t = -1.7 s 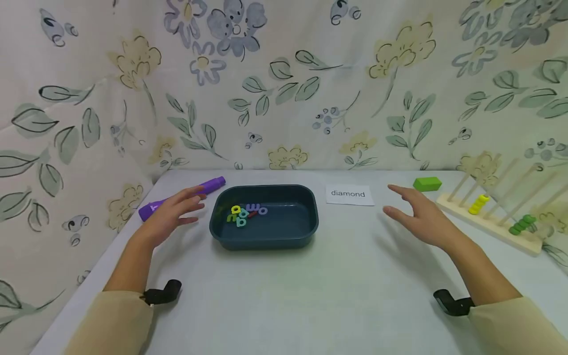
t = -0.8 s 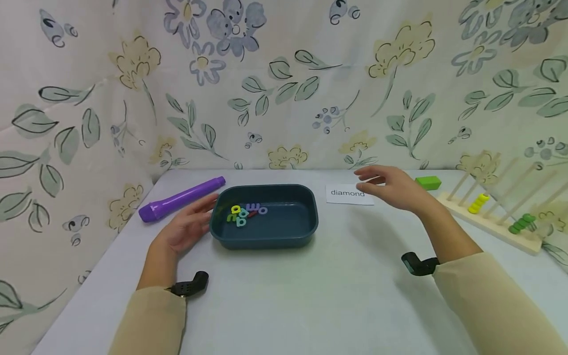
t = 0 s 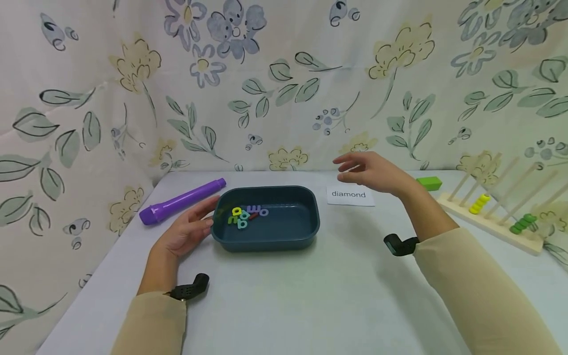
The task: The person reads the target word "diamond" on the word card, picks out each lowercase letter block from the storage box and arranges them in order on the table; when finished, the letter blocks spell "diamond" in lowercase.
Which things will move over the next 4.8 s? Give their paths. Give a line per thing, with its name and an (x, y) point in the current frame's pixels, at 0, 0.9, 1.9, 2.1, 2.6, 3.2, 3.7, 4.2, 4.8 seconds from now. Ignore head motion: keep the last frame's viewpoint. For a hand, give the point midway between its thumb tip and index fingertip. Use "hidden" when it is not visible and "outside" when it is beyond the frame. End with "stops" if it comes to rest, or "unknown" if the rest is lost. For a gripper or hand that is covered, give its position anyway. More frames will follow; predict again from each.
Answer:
right hand: (336, 171) (290, 166) (246, 181) (242, 187) (238, 200) (240, 213) (243, 214) (245, 221) (250, 225)

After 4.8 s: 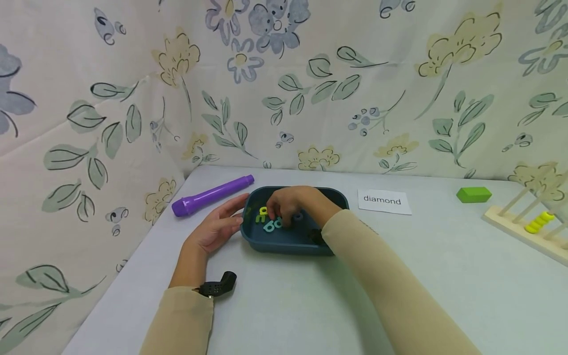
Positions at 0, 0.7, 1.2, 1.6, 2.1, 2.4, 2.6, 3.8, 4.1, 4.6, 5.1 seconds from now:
teal letter d block: (279, 223) (277, 223) (273, 215) (272, 205) (276, 192) (283, 182) (287, 179) (318, 182) (328, 183) (346, 187) (365, 199)
right hand: (279, 226) (279, 225) (275, 219) (273, 207) (276, 195) (284, 185) (288, 182) (318, 183) (327, 185) (346, 189) (364, 203)

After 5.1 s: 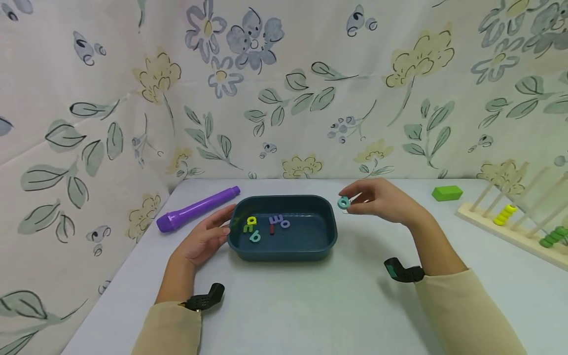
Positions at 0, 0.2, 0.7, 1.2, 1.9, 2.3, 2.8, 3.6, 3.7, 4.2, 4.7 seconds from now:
teal letter d block: (344, 202) (350, 208) (355, 221) (356, 225) (353, 235) (352, 238) stops
right hand: (344, 205) (350, 210) (356, 224) (357, 229) (354, 238) (353, 241) (353, 242) (355, 243) (355, 243) (357, 242) (359, 232)

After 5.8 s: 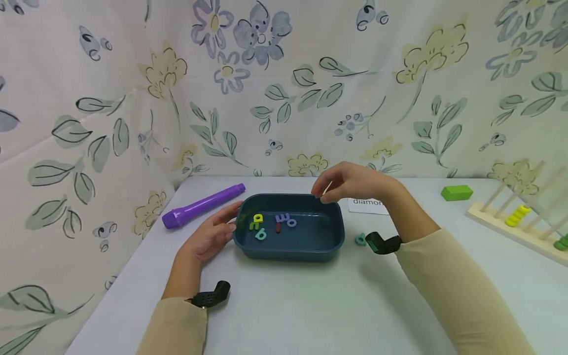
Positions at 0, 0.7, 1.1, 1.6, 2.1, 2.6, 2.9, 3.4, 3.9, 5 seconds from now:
red letter i block: (278, 227) (278, 227) (278, 227) (278, 227) (278, 227) (278, 227) (278, 229) (281, 229) (280, 229) (279, 201)
right hand: (318, 198) (293, 197) (286, 202) (280, 210) (276, 219) (279, 227) (282, 231) (283, 232) (282, 231) (278, 205)

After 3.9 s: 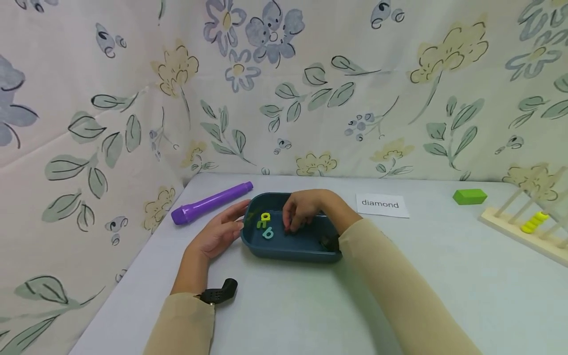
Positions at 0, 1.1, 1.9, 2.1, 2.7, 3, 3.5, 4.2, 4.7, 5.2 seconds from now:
red letter i block: (288, 229) (288, 200) (299, 192) (302, 191) (320, 187) (338, 183) (353, 191) (377, 201) (389, 214) (388, 227)
right hand: (289, 230) (286, 205) (294, 199) (297, 198) (315, 194) (332, 189) (348, 196) (373, 206) (384, 218) (385, 231)

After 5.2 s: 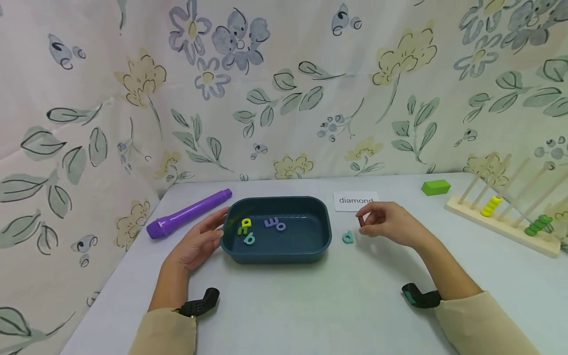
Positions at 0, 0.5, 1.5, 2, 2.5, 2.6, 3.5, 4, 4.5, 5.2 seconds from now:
red letter i block: (361, 222) (361, 230) (358, 238) stops
right hand: (360, 226) (360, 235) (358, 240) (357, 240) (357, 239) (357, 239) (355, 238) (354, 225) (346, 202) (306, 189)

